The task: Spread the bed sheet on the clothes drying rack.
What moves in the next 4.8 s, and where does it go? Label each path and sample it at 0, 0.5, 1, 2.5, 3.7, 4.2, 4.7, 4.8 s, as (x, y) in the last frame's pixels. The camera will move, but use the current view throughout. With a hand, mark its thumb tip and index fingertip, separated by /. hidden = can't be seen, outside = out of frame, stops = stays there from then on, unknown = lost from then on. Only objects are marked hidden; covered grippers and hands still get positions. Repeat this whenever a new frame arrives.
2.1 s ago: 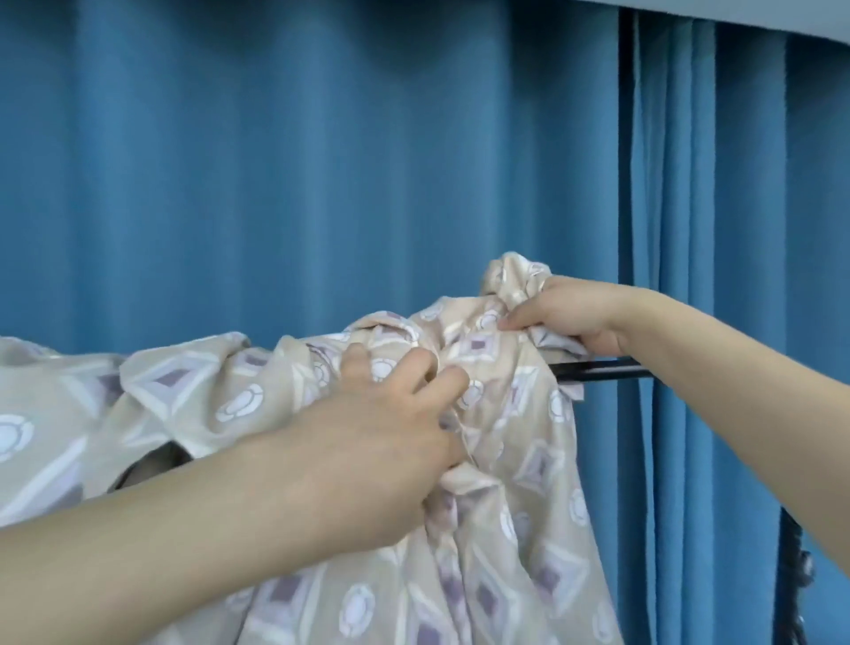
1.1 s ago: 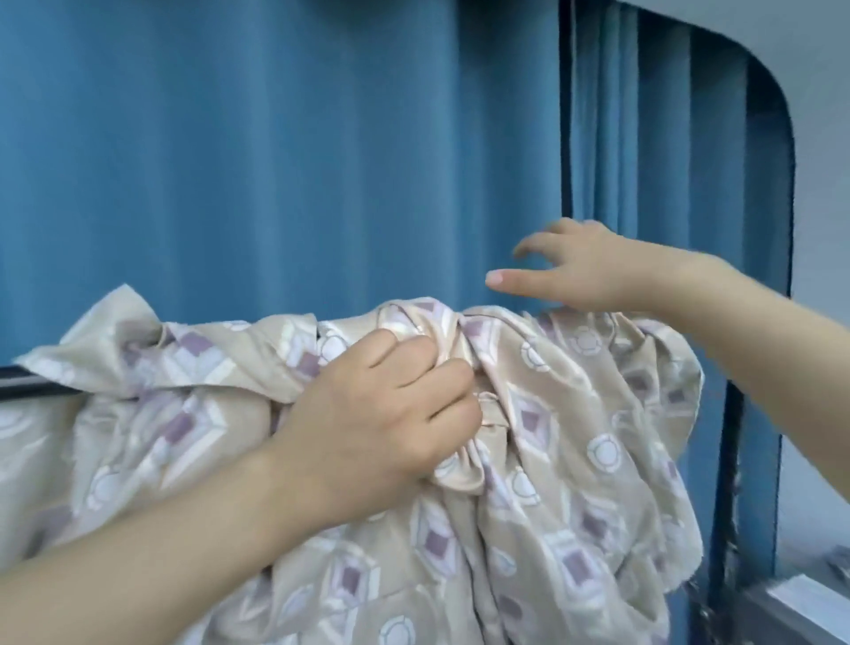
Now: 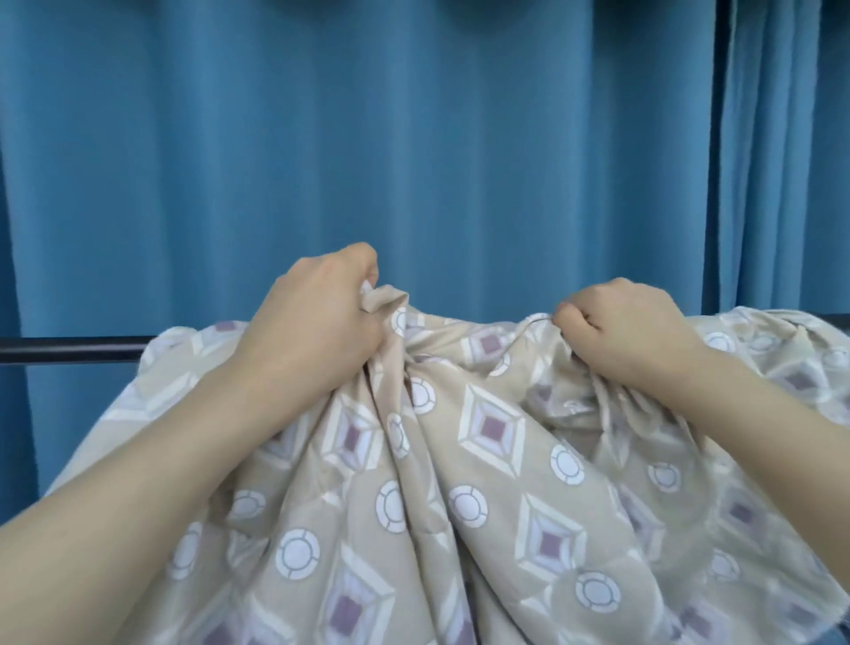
beige patterned bed sheet: (458, 479) (393, 491) (231, 532) (115, 535) outside outside outside outside
left hand: (371, 293)/(368, 285) (301, 269)/(287, 268) (101, 471)/(40, 477) outside outside outside outside outside
right hand: (567, 300)/(585, 335) (476, 296)/(504, 345) (453, 296)/(481, 342) (228, 301)/(274, 349) outside/(73, 347) (11, 291)/(63, 354) outside outside

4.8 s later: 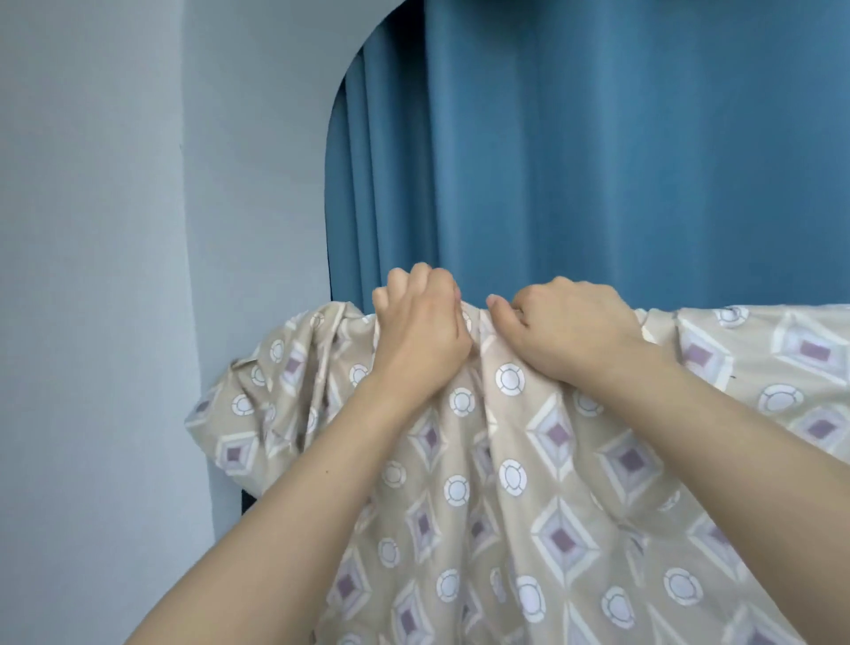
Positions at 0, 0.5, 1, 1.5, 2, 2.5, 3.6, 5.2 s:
beige patterned bed sheet: (564, 485) (473, 487) (434, 495) (415, 532) (471, 525) (743, 519) outside (822, 556)
left hand: (442, 292)/(450, 302) (276, 311)/(283, 330) (240, 364)/(225, 379) (97, 613)/(86, 639) (248, 367)/(242, 374) (656, 286)/(614, 355) outside outside
right hand: (491, 289)/(533, 333) (345, 322)/(390, 341) (337, 320)/(377, 333) (327, 330)/(369, 334) (408, 327)/(445, 339) (774, 283)/(800, 327) unknown

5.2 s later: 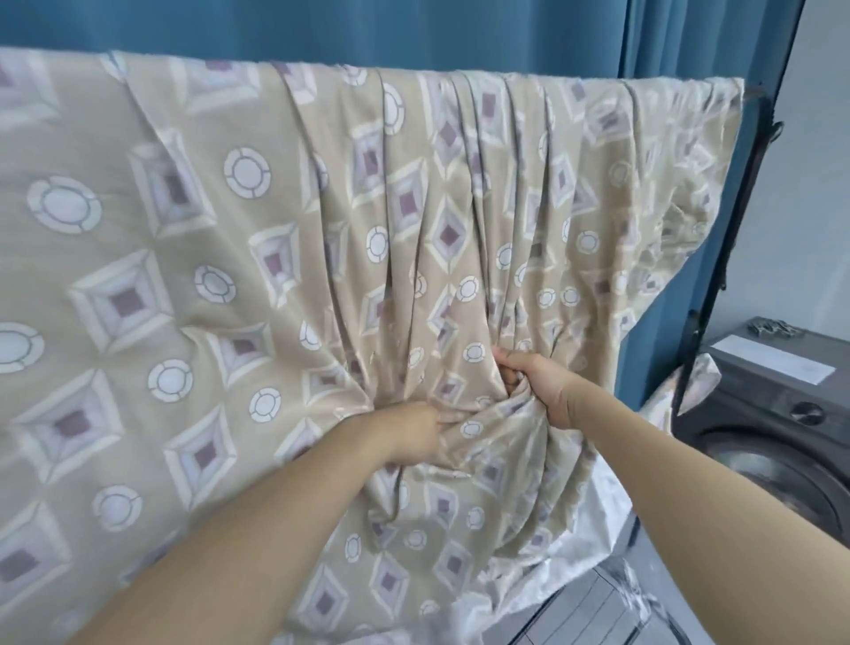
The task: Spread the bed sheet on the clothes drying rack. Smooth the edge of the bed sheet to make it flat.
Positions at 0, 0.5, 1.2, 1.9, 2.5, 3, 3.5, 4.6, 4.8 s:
beige patterned bed sheet: (332, 339) (443, 367) (583, 259) (548, 251) (580, 248) (632, 268) (603, 252) (564, 279) (582, 272)
left hand: (422, 440)/(418, 448) (548, 157)/(541, 112) (674, 61)/(658, 83) (741, 191)/(748, 199) (746, 338)/(733, 340) (737, 97)/(725, 98) (753, 312)/(750, 309) (694, 319)/(685, 323) (694, 322)/(688, 325)
right hand: (485, 350)/(517, 379) (502, 347)/(501, 370) (755, 68)/(770, 111) (800, 262)/(793, 284) (762, 129)/(748, 156) (792, 254)/(793, 261) (764, 318)/(751, 319) (703, 332)/(705, 334) (712, 336)/(712, 342)

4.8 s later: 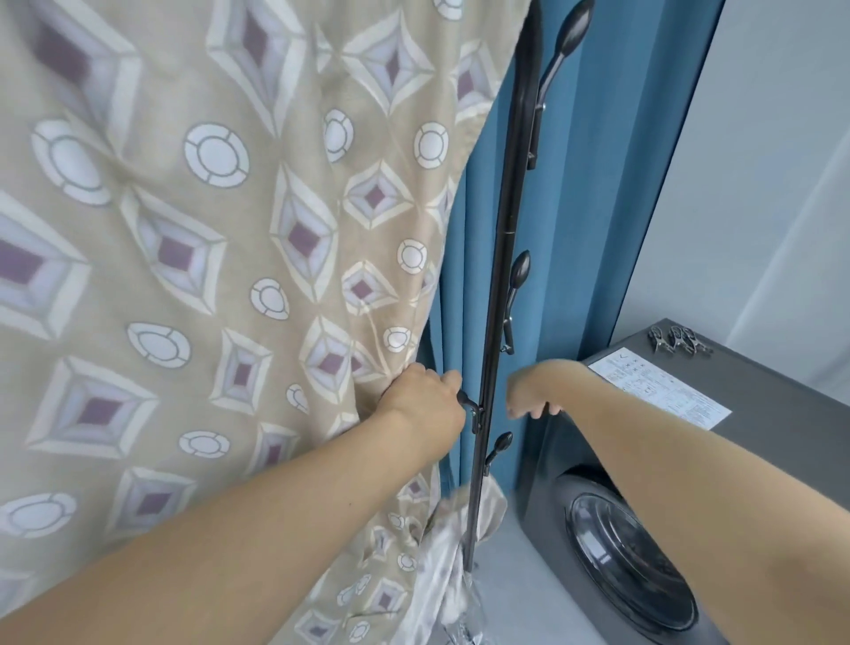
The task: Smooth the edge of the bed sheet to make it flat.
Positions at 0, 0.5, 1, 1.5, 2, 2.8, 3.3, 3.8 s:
beige patterned bed sheet: (226, 319) (179, 276) outside (46, 223) (256, 294) (231, 260) (229, 279) (242, 282)
left hand: (440, 408)/(445, 405) (495, 485)/(503, 484) outside outside outside (530, 283)/(527, 297) outside outside
right hand: (509, 407)/(518, 409) (510, 161)/(485, 202) outside/(516, 48) (604, 85)/(639, 114) (630, 82)/(624, 114) outside/(655, 1) outside (635, 62)/(580, 89)

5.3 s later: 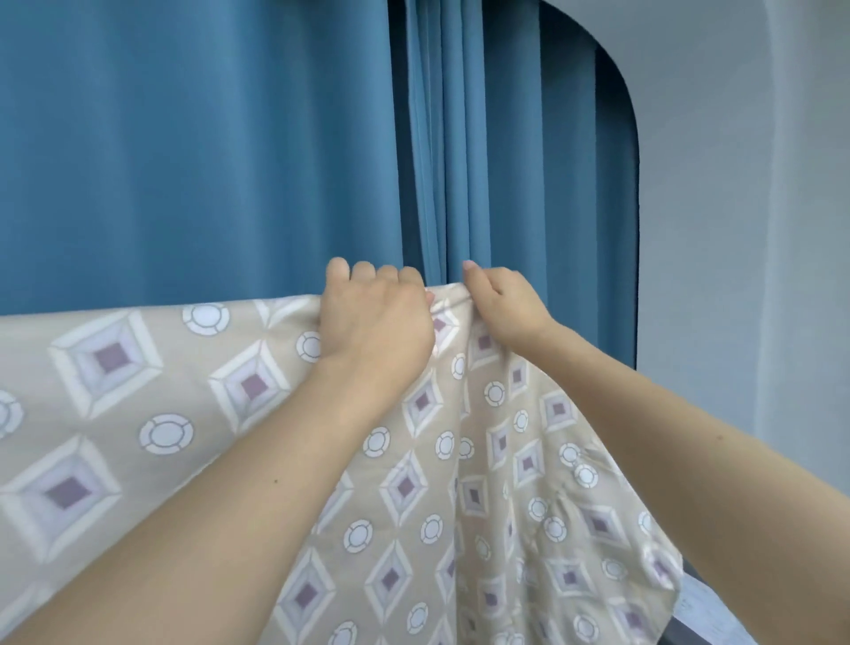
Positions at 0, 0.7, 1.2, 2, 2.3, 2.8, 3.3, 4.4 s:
beige patterned bed sheet: (365, 499) (349, 493) (238, 496) (294, 528) (270, 580) (113, 585) outside outside
left hand: (421, 280)/(401, 291) (405, 284)/(398, 300) (442, 343)/(420, 369) (319, 358)/(335, 343) (349, 407)/(329, 436) (15, 482)/(69, 385) outside outside
right hand: (467, 261)/(497, 297) (441, 253)/(469, 298) (440, 265)/(470, 303) (390, 267)/(422, 314) (346, 263)/(371, 305) (215, 276)/(264, 324) outside outside

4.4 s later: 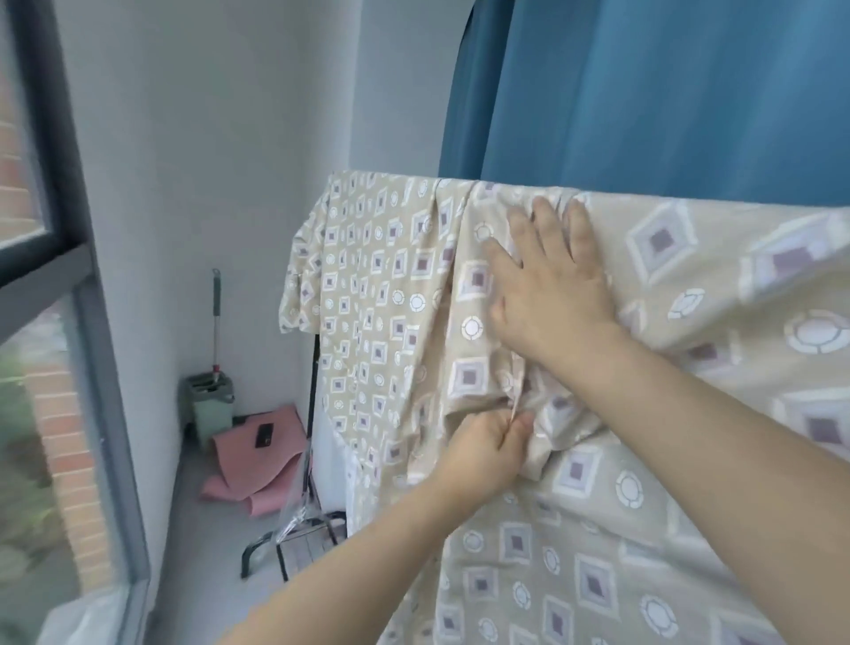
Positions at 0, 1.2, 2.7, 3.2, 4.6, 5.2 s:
beige patterned bed sheet: (545, 439) (530, 382) (393, 297) (369, 275) (357, 265) (364, 266)
left hand: (527, 408)/(505, 451) (447, 438)/(441, 454) (338, 239)/(334, 234) (304, 208)/(292, 207) (306, 296)/(303, 304) (316, 208)/(316, 215)
right hand: (500, 286)/(499, 233) (489, 212)/(492, 175) (365, 179)/(363, 179) (341, 179)/(343, 181) (329, 174)/(331, 169) (343, 179)/(344, 168)

